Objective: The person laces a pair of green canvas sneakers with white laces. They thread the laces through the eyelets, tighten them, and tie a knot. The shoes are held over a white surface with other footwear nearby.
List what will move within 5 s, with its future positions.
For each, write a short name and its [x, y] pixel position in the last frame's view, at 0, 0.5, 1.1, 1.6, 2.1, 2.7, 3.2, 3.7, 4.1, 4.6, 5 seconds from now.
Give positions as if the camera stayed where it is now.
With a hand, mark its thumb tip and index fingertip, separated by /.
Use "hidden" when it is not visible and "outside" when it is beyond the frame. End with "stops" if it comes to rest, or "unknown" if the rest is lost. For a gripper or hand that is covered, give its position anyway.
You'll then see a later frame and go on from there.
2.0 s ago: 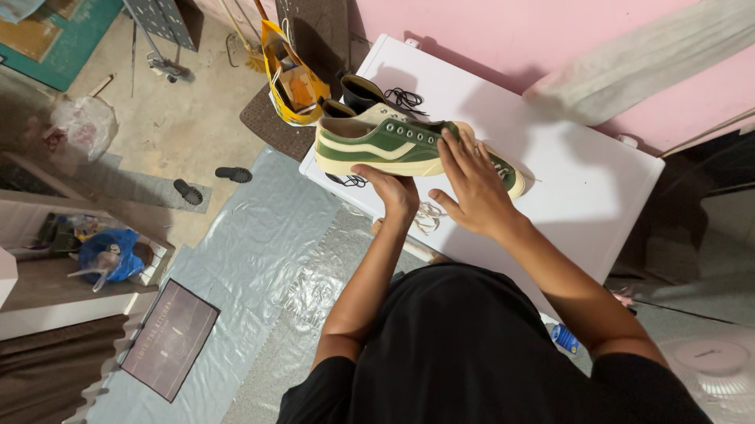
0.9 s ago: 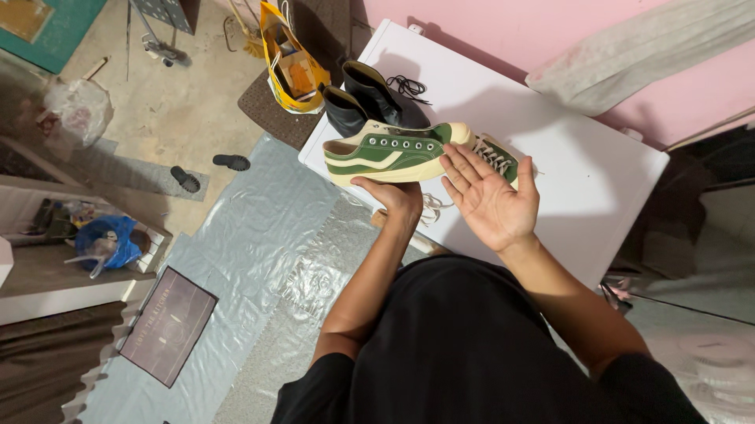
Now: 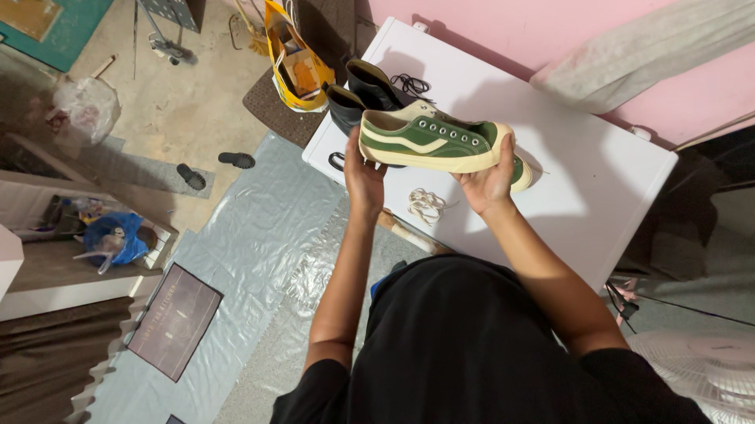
green canvas sneaker without lace: [432, 141] [416, 166] [396, 163] [420, 164] [448, 175] [458, 179] [456, 183] [473, 179] stops
green canvas sneaker with white lace: [517, 172] [517, 172] [517, 172] [517, 172] [517, 172] [517, 172] [517, 172] [517, 172] [509, 111] [532, 98] [538, 84]
white shoelace threaded in sneaker: [494, 157] [494, 157] [494, 157] [494, 157] [494, 157] [494, 157] [494, 157] [494, 157] [500, 153] [502, 140] [513, 121]
left hand: [349, 144]/[359, 127] [325, 135]/[347, 125] [349, 56]/[394, 74] [407, 59]/[433, 83] [415, 142]/[414, 136] [429, 210]/[426, 192] [430, 209]/[427, 199] [423, 208]/[420, 192] [464, 154]/[465, 148] [478, 130]/[473, 125] [492, 95]/[492, 91]
right hand: [512, 132]/[472, 124] [498, 157]/[465, 148] [460, 208]/[430, 185] [474, 195]/[427, 194] [501, 178]/[474, 190] [509, 182]/[488, 193] [505, 184]/[479, 194] [509, 190]/[519, 185] [502, 182]/[521, 144] [498, 164]/[513, 148] [506, 150]/[523, 126]

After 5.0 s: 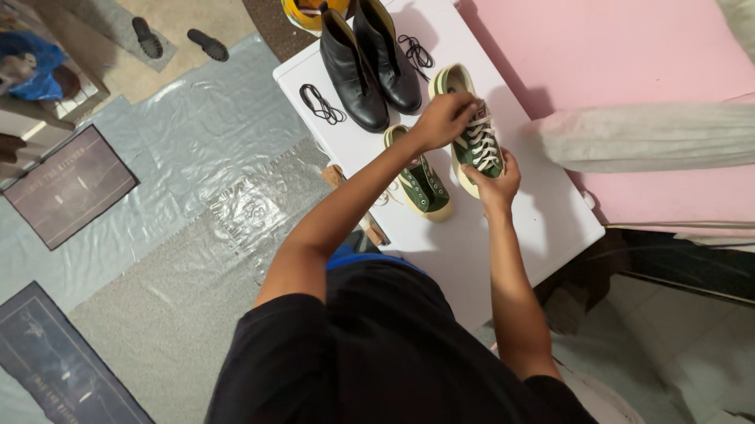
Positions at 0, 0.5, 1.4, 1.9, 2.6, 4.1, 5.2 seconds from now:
green canvas sneaker without lace: [419, 179] [413, 181] [407, 183] [375, 146] [406, 179] [343, 128] [343, 147]
green canvas sneaker with white lace: [472, 132] [373, 150] [323, 147] [403, 153] [457, 166] [409, 132] [402, 146]
white shoelace threaded in sneaker: [481, 141] [412, 165] [339, 162] [420, 172] [460, 177] [418, 147] [429, 151]
left hand: [474, 106]/[476, 101] [370, 153]/[381, 138] [293, 122]/[347, 128] [382, 127]/[415, 139] [388, 151]/[373, 151] [316, 99]/[354, 104] [301, 141]/[302, 117]
right hand: [465, 166]/[490, 149] [402, 203]/[402, 183] [413, 203]/[429, 183] [445, 176]/[397, 162] [488, 188]/[451, 168] [456, 159]/[401, 135] [437, 158]/[400, 142]

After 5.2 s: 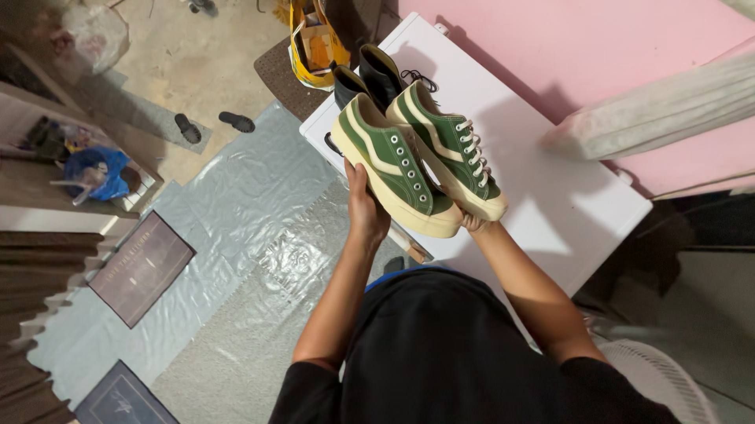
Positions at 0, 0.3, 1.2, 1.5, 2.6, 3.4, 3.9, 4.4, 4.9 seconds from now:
green canvas sneaker without lace: [393, 165] [405, 178] [389, 169] [386, 171] [386, 174] [426, 177] [461, 165] [463, 156] [467, 193]
green canvas sneaker with white lace: [448, 151] [447, 157] [460, 164] [461, 166] [471, 158] [513, 163] [527, 171] [523, 171] [495, 168]
white shoelace threaded in sneaker: [472, 152] [469, 160] [455, 171] [444, 179] [477, 179] [535, 175] [545, 182] [542, 182] [515, 178]
left hand: [358, 165]/[352, 147] [365, 181]/[353, 162] [377, 153]/[409, 141] [383, 159]/[412, 150] [379, 158]/[405, 151] [421, 169]/[426, 162] [452, 171]/[454, 167] [444, 169]/[441, 169] [442, 157]/[460, 155]
right hand: [479, 158]/[442, 150] [476, 160]/[438, 155] [495, 181]/[455, 164] [478, 208]/[458, 181] [507, 180]/[455, 162] [546, 176]/[503, 168] [562, 184]/[514, 175] [558, 182]/[514, 173] [529, 178]/[501, 177]

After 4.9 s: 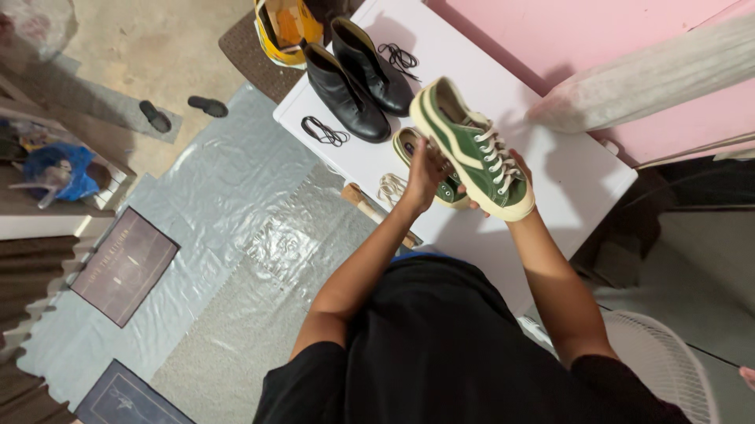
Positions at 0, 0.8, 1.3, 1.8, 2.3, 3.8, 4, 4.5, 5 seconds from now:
green canvas sneaker with white lace: [474, 150] [379, 155] [361, 143] [375, 150] [382, 151] [374, 153] [374, 153] [372, 145] [368, 139]
white shoelace threaded in sneaker: [495, 159] [406, 169] [384, 172] [394, 179] [408, 166] [413, 172] [411, 171] [392, 174] [391, 196]
left hand: [418, 141]/[439, 136] [349, 151]/[366, 133] [324, 153]/[353, 128] [338, 147]/[367, 129] [342, 141]/[380, 128] [348, 160]/[364, 138] [346, 161]/[363, 136] [327, 148]/[350, 127] [319, 133]/[357, 119]
right hand: [509, 158]/[481, 158] [397, 157]/[402, 149] [395, 191]/[393, 190] [407, 165]/[408, 157] [438, 163]/[436, 156] [414, 161]/[417, 147] [423, 154]/[423, 151] [416, 231]/[412, 246] [398, 277]/[403, 279]

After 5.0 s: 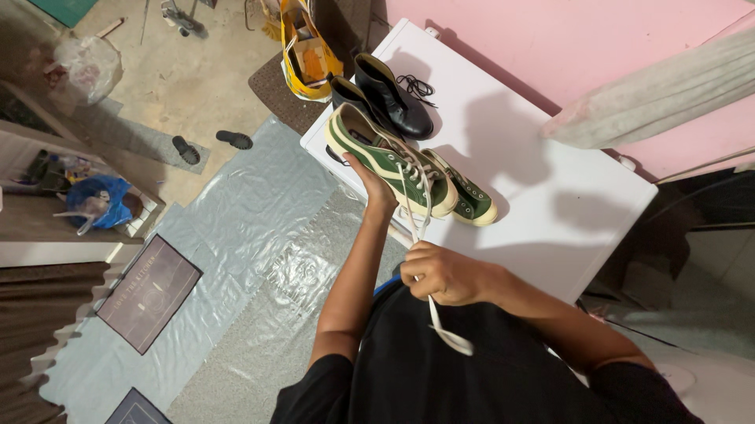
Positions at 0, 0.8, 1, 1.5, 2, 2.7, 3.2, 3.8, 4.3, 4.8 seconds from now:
green canvas sneaker with white lace: [392, 163] [404, 178] [408, 183] [409, 184] [409, 184] [396, 173] [393, 167] [389, 167] [386, 165] [392, 157]
white shoelace threaded in sneaker: [419, 212] [427, 205] [430, 209] [427, 210] [430, 200] [437, 179] [432, 186] [439, 191] stops
left hand: [346, 157]/[381, 144] [360, 159]/[393, 147] [364, 157]/[407, 157] [369, 151]/[413, 157] [369, 148]/[413, 157] [359, 144]/[403, 150] [350, 146]/[386, 138] [360, 176]/[381, 150] [352, 174]/[375, 144] [345, 162]/[369, 136]
right hand: [426, 291]/[432, 292] [429, 169]/[405, 162] [427, 172]/[423, 168] [438, 192]/[427, 190] [461, 168]/[471, 184] [577, 140]/[578, 153] [558, 161]/[555, 175] [434, 178]/[443, 176] [454, 184]/[437, 191] [459, 233]/[445, 248]

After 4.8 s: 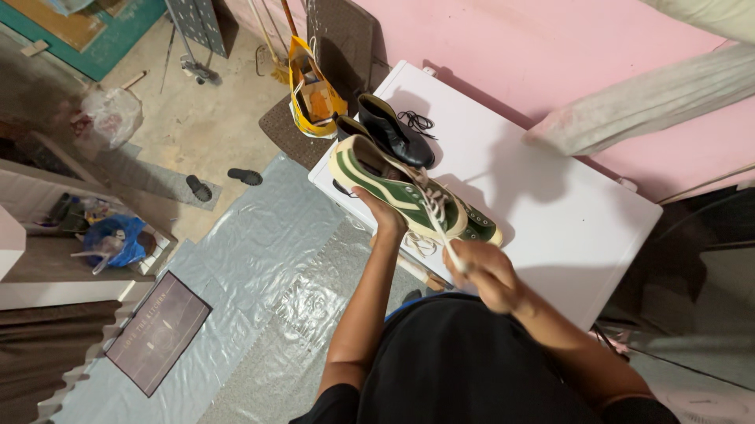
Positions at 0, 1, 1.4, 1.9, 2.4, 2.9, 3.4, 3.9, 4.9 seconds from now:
green canvas sneaker with white lace: [396, 186] [405, 196] [414, 206] [418, 206] [417, 200] [403, 193] [399, 193] [393, 194] [391, 201]
white shoelace threaded in sneaker: [436, 214] [427, 225] [433, 234] [430, 240] [440, 224] [440, 205] [446, 204] [438, 213] [435, 216]
left hand: [352, 192]/[374, 167] [361, 168]/[414, 164] [373, 164]/[419, 171] [383, 164]/[420, 175] [379, 164]/[418, 166] [368, 164]/[400, 158] [360, 165]/[399, 166] [350, 182]/[382, 168] [352, 205]/[377, 183]
right hand: [457, 254]/[444, 269] [437, 210]/[423, 201] [447, 194]/[451, 184] [438, 229]/[438, 223] [472, 215]/[465, 217] [547, 187]/[518, 183] [593, 172]/[590, 185] [484, 229]/[477, 232] [440, 225]/[433, 223]

